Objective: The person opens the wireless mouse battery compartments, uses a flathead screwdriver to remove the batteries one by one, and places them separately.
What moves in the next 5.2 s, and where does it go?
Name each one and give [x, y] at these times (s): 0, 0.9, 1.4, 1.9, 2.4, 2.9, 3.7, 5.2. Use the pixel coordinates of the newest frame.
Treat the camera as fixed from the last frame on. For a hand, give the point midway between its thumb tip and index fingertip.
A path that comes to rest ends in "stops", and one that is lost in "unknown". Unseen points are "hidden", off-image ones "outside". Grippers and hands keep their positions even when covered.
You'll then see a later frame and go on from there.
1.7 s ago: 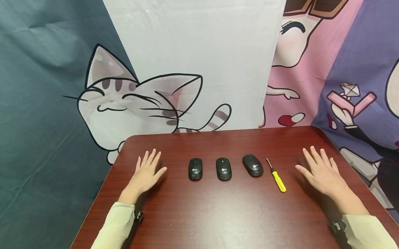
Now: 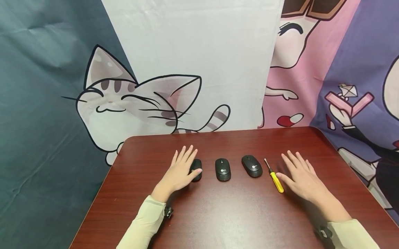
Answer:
black wireless mouse: [252, 166] [252, 166] [252, 166] [252, 166] [252, 166] [252, 166] [253, 164] [231, 176]
left hand: [198, 160] [216, 162] unknown
right hand: [281, 165] [271, 168] [266, 169] [263, 169] [261, 169] [259, 169] [255, 166] [236, 170]

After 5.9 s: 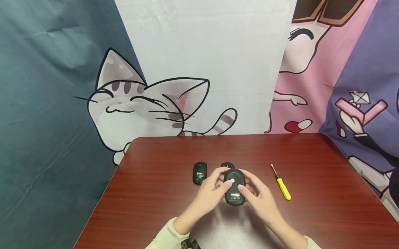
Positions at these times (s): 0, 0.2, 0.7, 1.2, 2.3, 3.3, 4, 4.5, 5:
black wireless mouse: [234, 187] [234, 188] [233, 189] [234, 190] [235, 192] [234, 193] [228, 193] stops
curved black battery cover: [237, 176] [237, 176] [236, 178] [237, 177] [238, 178] [238, 173] [246, 170] [250, 168] [253, 168]
left hand: [232, 177] [231, 177] [229, 176] [231, 178] [232, 183] [231, 184] [225, 185] stops
right hand: [238, 180] [238, 181] [236, 181] [237, 182] [238, 176] [239, 177] [247, 173] [251, 169] [254, 168]

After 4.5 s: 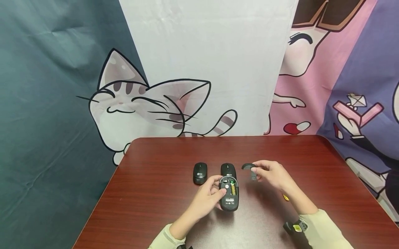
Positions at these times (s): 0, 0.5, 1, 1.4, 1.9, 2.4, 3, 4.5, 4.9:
right hand: [252, 169] [254, 169] [253, 169] [252, 169] [253, 169] [255, 168] [259, 166] [282, 183] [282, 188]

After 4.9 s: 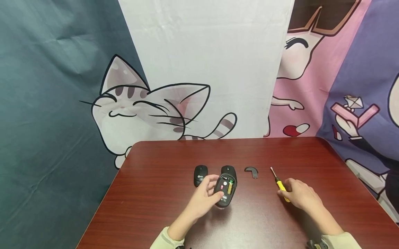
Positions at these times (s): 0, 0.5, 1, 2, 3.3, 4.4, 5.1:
yellow-handled flathead screwdriver: [281, 186] [281, 186] [281, 185] [291, 169] [285, 173] [271, 183] [268, 184]
right hand: [282, 189] [282, 192] [285, 190] [293, 169] [289, 172] [273, 184] [269, 185]

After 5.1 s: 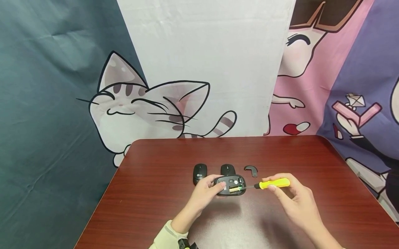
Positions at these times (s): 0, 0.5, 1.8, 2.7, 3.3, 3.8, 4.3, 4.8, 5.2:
yellow-handled flathead screwdriver: [268, 185] [262, 187] [264, 184] [261, 191] [263, 191] [263, 192] [265, 190] [263, 191] [264, 183]
right hand: [269, 185] [262, 188] [266, 185] [262, 195] [264, 194] [265, 195] [268, 192] [265, 194] [266, 182]

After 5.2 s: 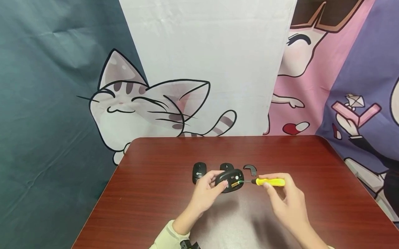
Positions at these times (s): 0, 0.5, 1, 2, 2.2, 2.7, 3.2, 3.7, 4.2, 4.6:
yellow-handled flathead screwdriver: [263, 182] [268, 178] [267, 179] [264, 180] [263, 181] [261, 179] [266, 175] [269, 168] [274, 168] [277, 168]
right hand: [266, 181] [275, 178] [273, 179] [270, 179] [269, 180] [268, 179] [273, 174] [276, 169] stops

